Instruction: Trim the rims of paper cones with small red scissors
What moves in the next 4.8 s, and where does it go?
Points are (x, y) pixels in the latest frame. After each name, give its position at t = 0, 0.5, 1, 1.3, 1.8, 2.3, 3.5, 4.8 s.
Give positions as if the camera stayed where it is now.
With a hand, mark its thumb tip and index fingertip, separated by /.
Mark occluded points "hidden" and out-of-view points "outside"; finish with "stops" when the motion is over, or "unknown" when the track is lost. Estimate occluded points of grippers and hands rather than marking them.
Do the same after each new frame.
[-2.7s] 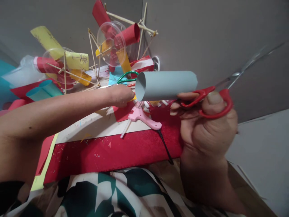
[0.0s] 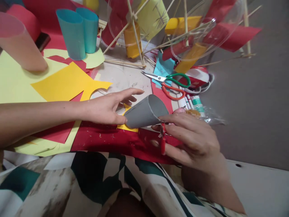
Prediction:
gray-blue paper tube: (144, 113) (139, 117) (139, 116) (140, 114) (141, 109) (138, 109) (157, 100) (139, 89)
small red scissors: (163, 136) (150, 141) (148, 141) (213, 154) (152, 81) (137, 77) stops
pink glue gun: (180, 112) (180, 112) (180, 112) (180, 112) (180, 112) (180, 112) (180, 112) (232, 119)
left hand: (127, 120)/(145, 94) (114, 115)/(139, 101) (126, 128)/(143, 99) (132, 129)/(144, 100) (132, 126)/(139, 96) (130, 117)/(131, 100) (131, 106)/(130, 84) (133, 105)/(131, 96)
right hand: (156, 139)/(161, 137) (148, 146)/(154, 143) (146, 147)/(151, 143) (172, 151)/(167, 129) (148, 88)/(152, 91) (135, 82)/(142, 83) (162, 104)/(157, 101) (233, 130)/(222, 118)

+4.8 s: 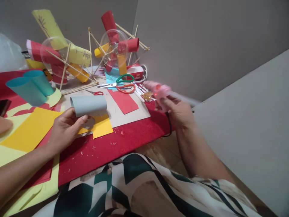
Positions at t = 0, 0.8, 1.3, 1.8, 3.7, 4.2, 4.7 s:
gray-blue paper tube: (89, 105) (94, 113) (98, 114) (104, 106) (83, 113) (79, 107) (79, 107)
pink glue gun: (159, 91) (120, 90) (124, 90) (133, 84) hidden hidden (125, 106)
left hand: (89, 118)/(88, 113) (94, 126)/(95, 124) (96, 135)/(105, 124) (84, 107)/(84, 106) (75, 109)/(83, 108) (71, 110)/(77, 105) (72, 107)/(76, 105)
right hand: (159, 98)/(154, 93) (107, 104)/(111, 107) (111, 105)/(115, 107) (116, 97)/(120, 100) unknown

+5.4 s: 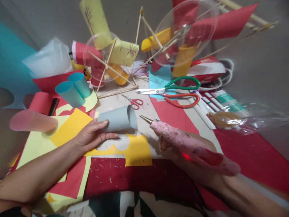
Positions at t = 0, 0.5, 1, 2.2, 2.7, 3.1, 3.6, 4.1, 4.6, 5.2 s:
gray-blue paper tube: (117, 119) (119, 123) (122, 120) (118, 124) (118, 125) stops
pink glue gun: (190, 146) (188, 134) (186, 124) (175, 152) (175, 155) (177, 154) (174, 154) (174, 153) (174, 153) (174, 150)
left hand: (110, 122)/(114, 118) (113, 128)/(116, 119) (114, 124)/(118, 113) (109, 126)/(114, 121) (111, 125)/(116, 121) stops

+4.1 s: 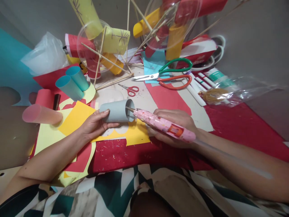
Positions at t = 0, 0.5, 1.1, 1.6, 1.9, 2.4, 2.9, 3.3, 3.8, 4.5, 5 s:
pink glue gun: (163, 125) (163, 125) (164, 123) (164, 122) (165, 121) (165, 119) stops
right hand: (147, 128)/(152, 129) (147, 128)/(153, 129) (147, 126)/(156, 128) (146, 125)/(154, 127) (148, 124)/(147, 121) (148, 122)/(142, 113) (149, 121)/(141, 113) (150, 121)/(141, 113) (150, 120)/(143, 113) (148, 123)/(143, 116) (150, 121)/(142, 115)

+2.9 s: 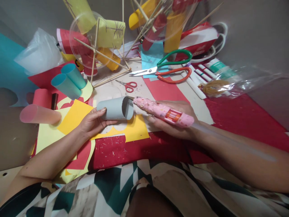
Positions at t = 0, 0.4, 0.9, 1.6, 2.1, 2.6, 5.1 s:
gray-blue paper tube: (115, 108) (114, 108) (115, 108) (116, 110) (115, 109) (114, 108) (110, 103)
left hand: (107, 110)/(110, 106) (107, 109)/(109, 101) (107, 109)/(110, 104) (108, 110)/(110, 106) (107, 110)/(110, 103) (106, 109)/(108, 106) (101, 104)/(102, 101)

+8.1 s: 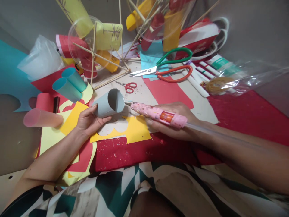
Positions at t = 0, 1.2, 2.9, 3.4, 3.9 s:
pink glue gun: (158, 115) (164, 109) (164, 111) (163, 113) (164, 114)
left hand: (99, 105)/(100, 101) (111, 115)/(110, 112) stops
right hand: (145, 122)/(140, 118) (148, 115)/(140, 107) (149, 117)/(138, 106) (148, 118)/(141, 115) (148, 119)/(138, 112)

